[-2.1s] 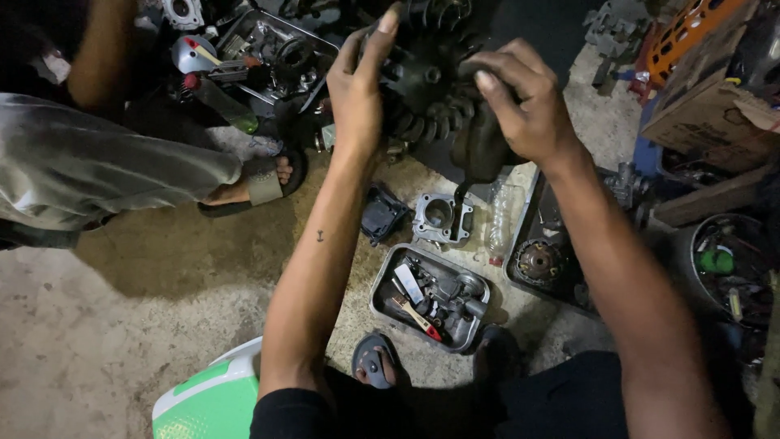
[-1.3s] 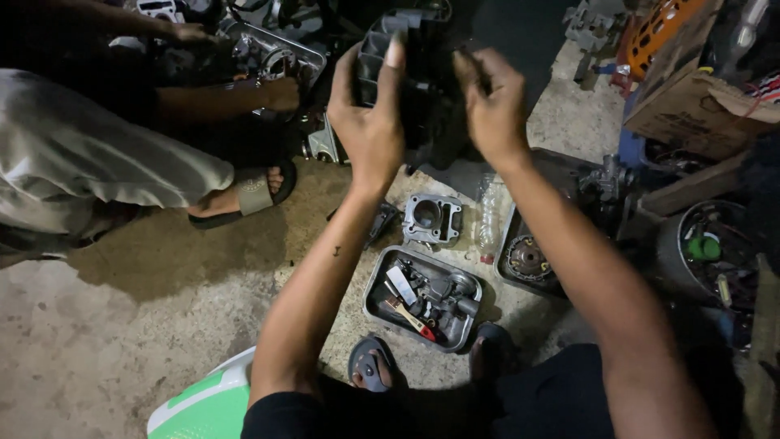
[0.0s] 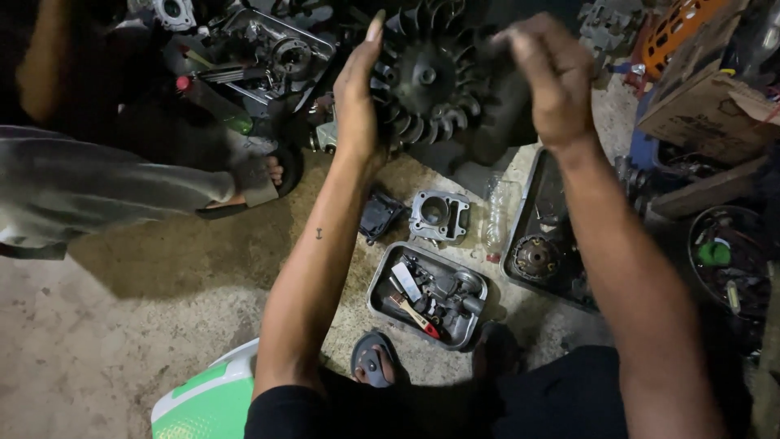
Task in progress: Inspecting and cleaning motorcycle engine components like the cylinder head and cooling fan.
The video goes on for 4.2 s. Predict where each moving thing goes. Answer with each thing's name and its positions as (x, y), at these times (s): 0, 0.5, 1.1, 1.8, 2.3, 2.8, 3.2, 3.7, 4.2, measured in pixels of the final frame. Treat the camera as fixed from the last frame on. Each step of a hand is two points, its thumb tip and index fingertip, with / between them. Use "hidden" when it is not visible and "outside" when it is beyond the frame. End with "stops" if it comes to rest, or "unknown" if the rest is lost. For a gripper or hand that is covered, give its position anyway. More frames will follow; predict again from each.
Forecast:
dark cleaning rag: (502, 112) (471, 138) (486, 123) (460, 122) (463, 140) (456, 127) (450, 136) (457, 130) (467, 130)
left hand: (370, 50)/(383, 22) (400, 50)/(392, 42) (352, 47)/(366, 20) (403, 51)/(393, 39) (359, 52)/(373, 31) (413, 59)/(395, 43) (404, 58)/(390, 45) (423, 65)/(398, 46) (423, 64)/(395, 41)
right hand: (517, 47)/(495, 45) (468, 85)/(460, 72) (490, 60)/(475, 45) (468, 81)/(463, 71) (471, 75)/(459, 51) (468, 88)/(459, 85) (461, 84)/(459, 87) (475, 94)/(461, 91) (471, 90)/(457, 67)

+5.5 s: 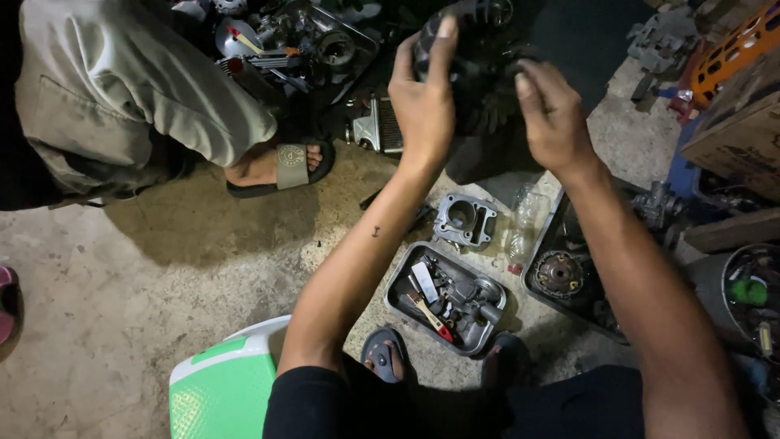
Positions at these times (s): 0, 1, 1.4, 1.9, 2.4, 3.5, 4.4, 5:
black cooling fan: (469, 61) (480, 60) (482, 60) (487, 54) (475, 56) (474, 56) (492, 58) (493, 61)
dark cleaning rag: (502, 137) (521, 140) (512, 129) (521, 147) (511, 136) (511, 142) (529, 145) (513, 133)
left hand: (448, 37)/(440, 35) (420, 39)/(438, 19) (485, 46)/(460, 22) (423, 30)/(439, 8) (462, 31)/(449, 18) (444, 31)/(442, 25) (426, 38)/(442, 22) (493, 53)/(466, 26)
right hand: (521, 84)/(515, 67) (551, 71)/(533, 50) (530, 99)/(515, 87) (566, 63)/(545, 45) (537, 71)/(530, 67) (537, 69)/(532, 47) (578, 53)/(547, 41) (542, 83)/(536, 104)

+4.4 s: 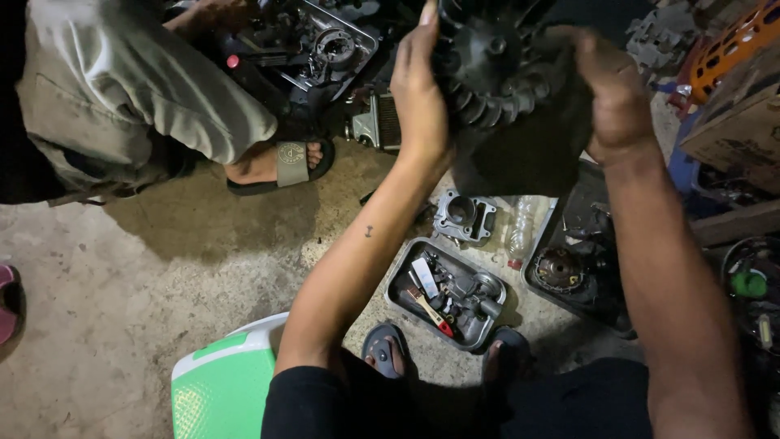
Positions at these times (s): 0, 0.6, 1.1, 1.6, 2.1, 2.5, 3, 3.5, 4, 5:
dark cleaning rag: (530, 141) (514, 129) (534, 143) (512, 129) (518, 147) (528, 137) (554, 133) (563, 132) (567, 118) (548, 136)
left hand: (426, 34)/(442, 18) (494, 48)/(466, 21) (421, 30)/(437, 17) (497, 43)/(465, 20) (420, 28)/(436, 18) (429, 30)/(442, 19) (439, 31)/(460, 10) (436, 25)/(452, 8) (428, 23)/outside (427, 23)/(446, 2)
right hand: (579, 48)/(548, 36) (543, 79)/(537, 101) (580, 42)/(538, 38) (538, 84)/(533, 107) (549, 65)/(534, 45) (535, 57)/(545, 70) (614, 8)/(606, 18) (649, 14)/(624, 27) (592, 49)/(591, 33) (555, 73)/(584, 41)

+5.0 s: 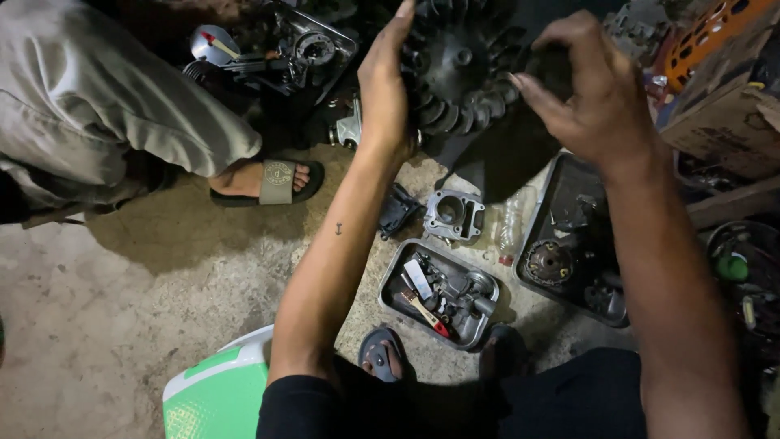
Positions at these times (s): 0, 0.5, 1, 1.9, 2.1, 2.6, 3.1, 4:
dark cleaning rag: (522, 134) (517, 125) (505, 138) (508, 141) (505, 142) (504, 131) stops
left hand: (394, 28)/(413, 6) (396, 33)/(418, 19) (402, 31)/(425, 21) (429, 35)/(434, 26) (421, 33)/(431, 27) (402, 32)/(421, 28) (412, 34)/(424, 25) (396, 32)/(415, 16)
right hand: (524, 72)/(548, 39) (534, 70)/(524, 49) (527, 61)/(525, 39) (537, 96)/(531, 80) (537, 90)/(530, 73) (539, 77)/(528, 61) (534, 74)/(529, 63) (530, 76)/(522, 59)

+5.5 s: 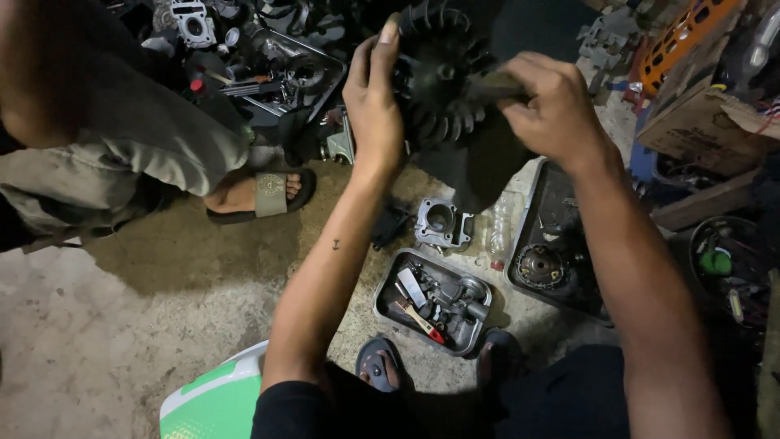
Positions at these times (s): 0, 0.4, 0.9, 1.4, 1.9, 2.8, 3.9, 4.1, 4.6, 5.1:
black cooling fan: (439, 73) (433, 74) (433, 72) (435, 80) (434, 78) (430, 73) (434, 53) (426, 50) (427, 55) (397, 64)
dark cleaning rag: (492, 146) (491, 145) (483, 147) (484, 151) (482, 147) (488, 145) (459, 151) (457, 156) (465, 154) (472, 151)
left hand: (384, 46)/(398, 34) (378, 46)/(393, 34) (382, 49)/(391, 40) (390, 47)/(399, 42) (386, 52)/(398, 50) (366, 60)/(382, 36) (399, 39)/(408, 7) (368, 50)/(400, 35) (395, 70)/(432, 52) (314, 65)/(343, 53)
right hand: (506, 92)/(496, 82) (502, 88)/(494, 82) (504, 97)/(489, 79) (505, 98)/(491, 90) (512, 95)/(493, 83) (506, 76)/(504, 72) (497, 87)/(490, 72) (492, 93)/(484, 79) (496, 83)/(489, 67) (504, 86)/(502, 73)

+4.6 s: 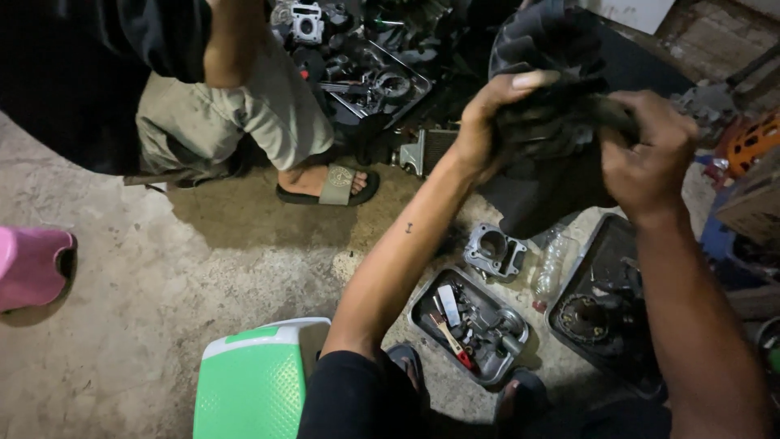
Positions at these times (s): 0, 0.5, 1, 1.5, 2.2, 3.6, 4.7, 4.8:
black cooling fan: (548, 80) (517, 83) (518, 77) (526, 82) (521, 98) stops
dark cleaning rag: (558, 180) (571, 177) (633, 129) (579, 134) (555, 161) (549, 160) (537, 171) (530, 174)
left hand: (514, 88)/(553, 79) (441, 71)/(469, 65) (440, 65)/(472, 46) (463, 73)/(498, 54) (477, 95)/(506, 69) (473, 95)/(507, 68) (478, 91)/(508, 66) (470, 77)/(504, 56)
right hand: (608, 120)/(606, 103) (621, 122)/(622, 110) (679, 88)/(697, 71) (599, 125)/(603, 120) (571, 158)/(564, 163) (563, 144)/(559, 146) (557, 150)/(562, 160) (564, 147)/(566, 160)

